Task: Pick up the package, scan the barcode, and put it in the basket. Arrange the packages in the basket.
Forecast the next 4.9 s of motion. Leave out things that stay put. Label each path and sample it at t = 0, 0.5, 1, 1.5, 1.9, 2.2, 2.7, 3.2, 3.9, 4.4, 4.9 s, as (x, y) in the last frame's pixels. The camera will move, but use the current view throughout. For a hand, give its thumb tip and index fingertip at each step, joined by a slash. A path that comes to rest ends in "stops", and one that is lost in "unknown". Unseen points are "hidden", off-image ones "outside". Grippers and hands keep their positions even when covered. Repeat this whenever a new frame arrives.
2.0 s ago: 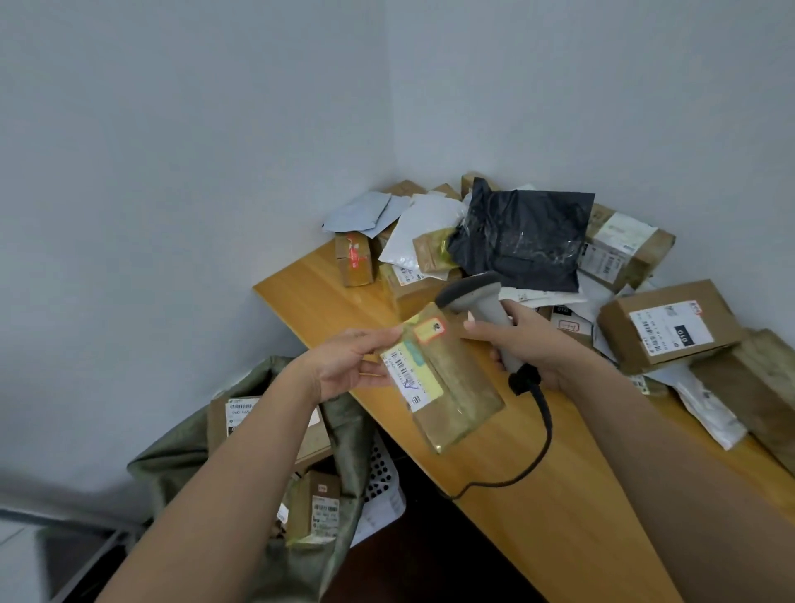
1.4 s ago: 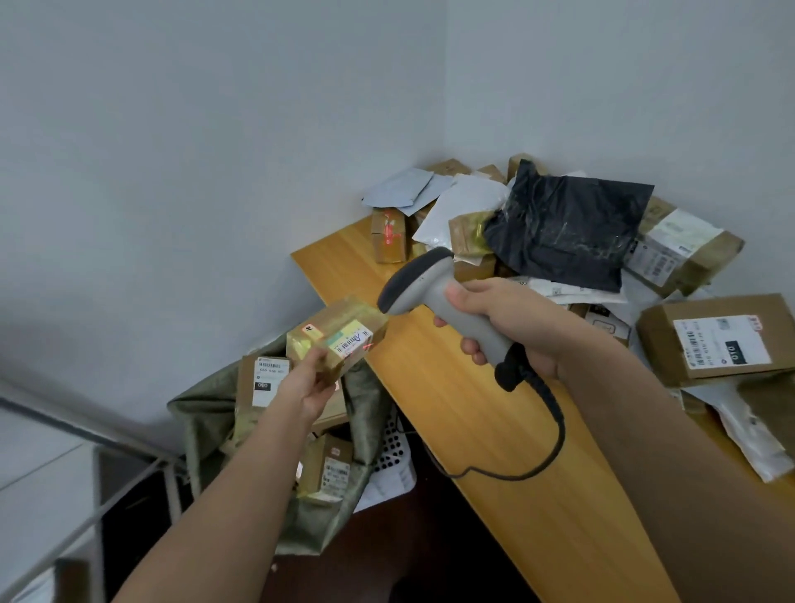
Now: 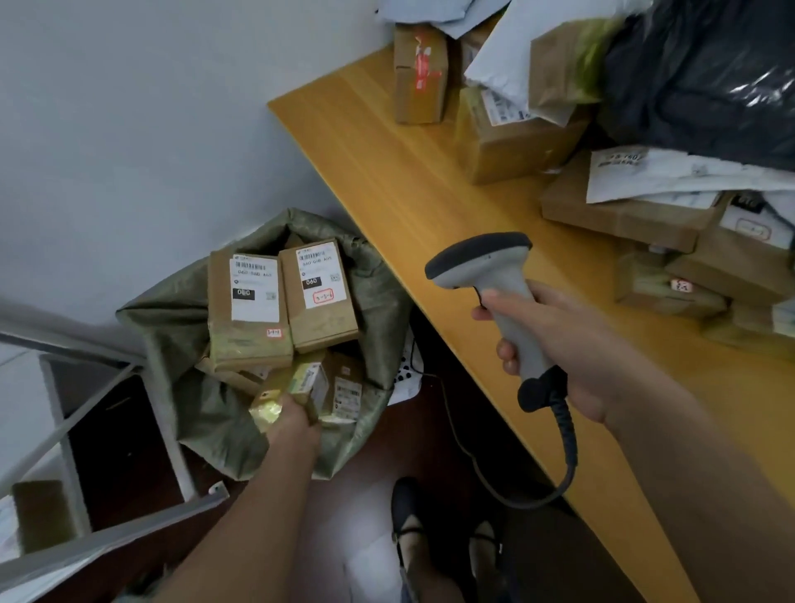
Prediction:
gray corded barcode scanner: (504, 296) (505, 302) (572, 287) (638, 284) (481, 303) (384, 347) (392, 359) (329, 272) (324, 229) (333, 251) (317, 169)
green woven sack: (273, 346) (273, 346) (273, 346) (273, 346) (273, 346) (269, 347) (276, 346) (250, 317) (257, 329) (262, 345) (234, 307)
left hand: (287, 386)/(295, 397) (286, 387)/(299, 387) (299, 397)/(303, 400) (335, 371)/(334, 369) (265, 372)/(269, 366) (182, 379)/(181, 372) (192, 381)/(193, 381) (133, 276)/(144, 278) (131, 252)/(105, 301) (135, 305)/(154, 296) (70, 224)/(74, 221)
right hand: (479, 289)/(473, 293) (480, 293)/(475, 292) (544, 276)/(537, 270) (607, 275)/(602, 266) (449, 327)/(447, 301) (359, 370)/(363, 341) (376, 375)/(366, 361) (323, 304)/(329, 305) (316, 255)/(304, 243) (308, 272)/(316, 274) (285, 192)/(293, 184)

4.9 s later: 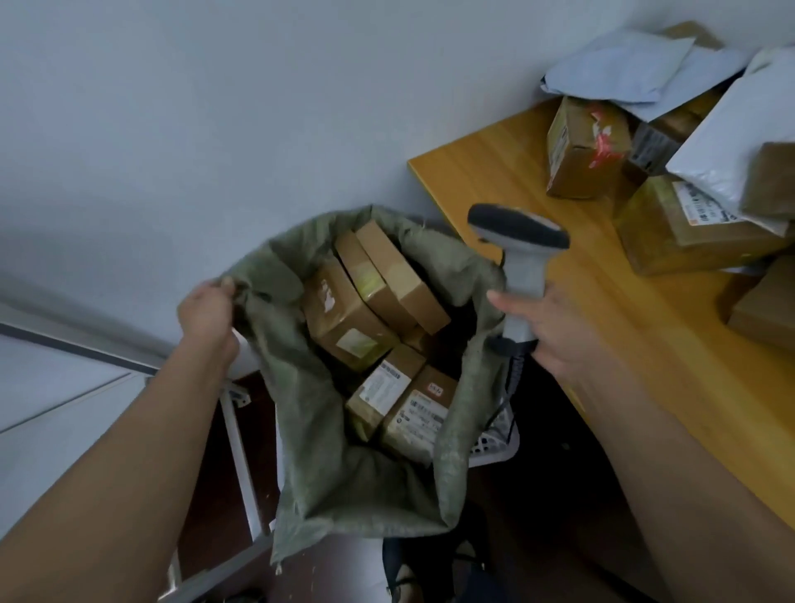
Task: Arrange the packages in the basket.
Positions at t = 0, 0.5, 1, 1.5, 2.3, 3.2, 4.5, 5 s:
gray corded barcode scanner: (523, 274) (545, 206) (540, 276) (588, 234) (597, 277) (575, 301) (682, 296) outside
green woven sack: (370, 379) (371, 378) (384, 394) (381, 341) (389, 349) (403, 368) (402, 362) (443, 258)
left hand: (238, 289)/(244, 287) (203, 253)/(212, 265) (279, 286)/(286, 281) (268, 303)/(253, 315) (369, 413)/(373, 373) (369, 407)/(372, 407) (415, 228)/(408, 237) (754, 167)/(715, 152)
right hand: (483, 294)/(488, 282) (504, 234)/(503, 227) (489, 298)/(499, 300) (532, 250)/(534, 256) (555, 286)/(567, 292) (539, 309)/(553, 315) (636, 288)/(649, 284) outside

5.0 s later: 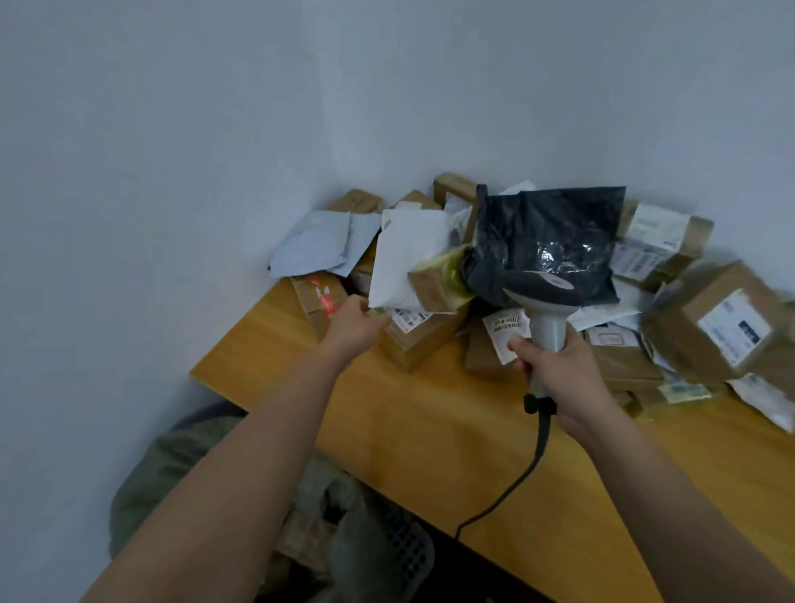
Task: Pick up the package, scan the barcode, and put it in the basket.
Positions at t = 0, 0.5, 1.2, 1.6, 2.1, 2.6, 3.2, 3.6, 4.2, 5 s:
gray corded barcode scanner: (547, 326) (595, 280) (593, 300) (623, 288) (683, 273) (688, 248) (702, 237) (589, 294) (471, 354) (718, 325)
small taped box with yellow and white label: (442, 280) (440, 276) (474, 288) (548, 290) (585, 284) (494, 290) (423, 317) (312, 419) (288, 488) (265, 553)
left hand: (390, 312)/(373, 303) (451, 283)/(409, 268) (442, 296)/(462, 312) (540, 271)/(539, 306) (601, 306)/(552, 303) (494, 317)/(487, 310) (430, 333)/(409, 334) (330, 418)/(302, 427) unknown
right hand: (510, 334)/(523, 327) (563, 287)/(574, 274) (552, 302)/(559, 294) (569, 300)/(587, 275) (653, 270)/(639, 263) (692, 227)/(649, 241) (710, 204)/(645, 225) (580, 263)/(549, 290) (457, 331)/(445, 346) (722, 300)/(691, 307)

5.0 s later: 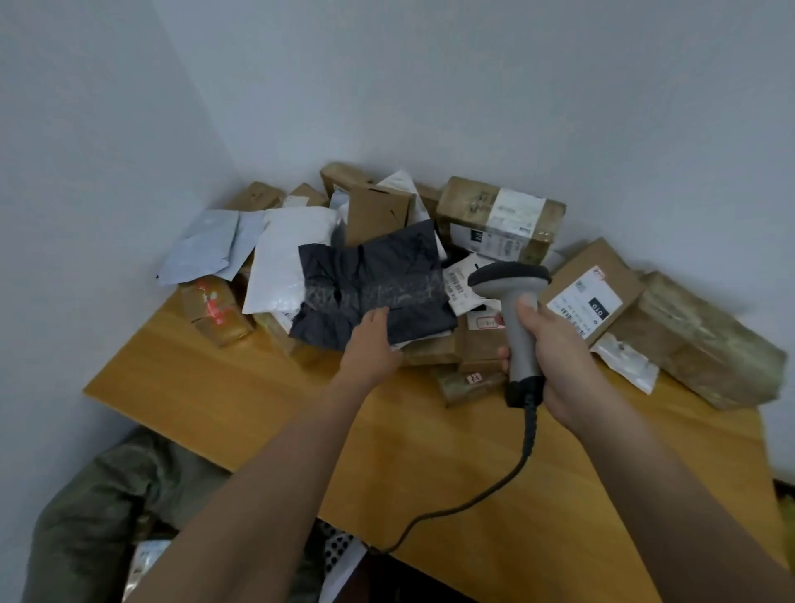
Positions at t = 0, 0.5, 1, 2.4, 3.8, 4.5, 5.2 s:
gray corded barcode scanner: (519, 317) (571, 322) (528, 296) (376, 300) (265, 409) (465, 339) (576, 325)
black plastic mailer: (373, 286) (380, 280) (342, 276) (222, 318) (134, 558) (179, 531) (179, 531)
slim white labeled mailer: (467, 283) (467, 283) (467, 283) (467, 283) (467, 283) (467, 283) (446, 267)
left hand: (400, 347)/(387, 307) (402, 320)/(393, 286) (286, 281)/(292, 263) (194, 362)/(216, 341) (164, 593)/(172, 587) (272, 399)/(261, 395) (405, 306)/(398, 301)
right hand: (516, 294)/(504, 300) (568, 304)/(551, 308) (529, 277)/(503, 287) (359, 265)/(333, 288) (251, 394)/(243, 403) (464, 316)/(448, 327) (567, 311)/(552, 317)

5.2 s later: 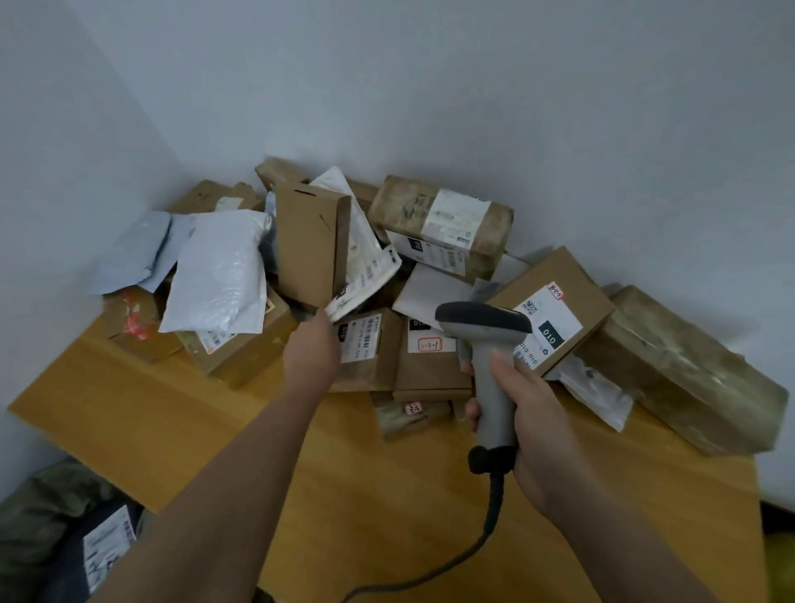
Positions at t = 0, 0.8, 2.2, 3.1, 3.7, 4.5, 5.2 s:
gray corded barcode scanner: (492, 369) (433, 338) (150, 407) (97, 470) (140, 491) (574, 407) (638, 390)
slim white labeled mailer: (364, 285) (340, 405) (127, 423) outside outside outside outside
flat cardboard box with 010 label: (549, 313) (549, 313) (549, 313) (549, 313) (549, 313) (549, 313) (506, 320)
left hand: (330, 326)/(325, 319) (289, 389)/(280, 331) (134, 438)/(141, 413) outside outside (383, 346)/(369, 308) (498, 330)/(469, 327)
right hand: (480, 351)/(466, 357) (383, 355)/(405, 332) (109, 373)/(120, 394) (53, 439)/(69, 457) (116, 465)/(122, 475) (548, 389)/(552, 381) (610, 377)/(613, 370)

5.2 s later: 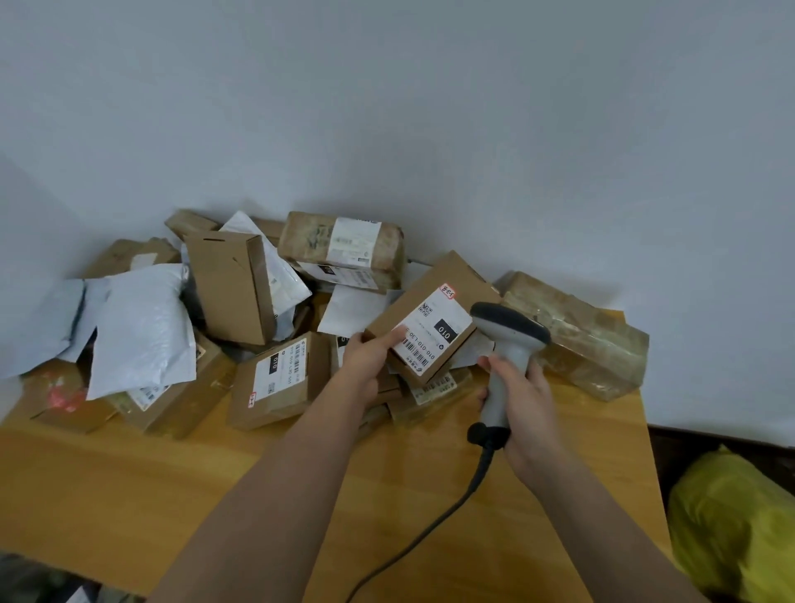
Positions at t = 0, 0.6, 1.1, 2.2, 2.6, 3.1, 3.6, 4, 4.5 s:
gray corded barcode scanner: (508, 359) (403, 393) (346, 393) (44, 493) (48, 526) (18, 595) (94, 560) (209, 447) (379, 383)
flat cardboard box with 010 label: (432, 320) (306, 389) (259, 379) (128, 457) (67, 538) outside outside outside outside
left hand: (407, 332)/(387, 334) (229, 327)/(242, 340) (207, 464)/(223, 440) (112, 517)/(106, 504) (37, 587)/(36, 588) outside outside (103, 487)/(97, 481) (291, 389)/(298, 401)
right hand: (485, 354)/(489, 347) (352, 401)/(379, 374) (290, 404)/(331, 379) outside/(4, 495) outside/(13, 518) outside (58, 567)/(80, 560) (177, 444)/(193, 439) (357, 376)/(357, 373)

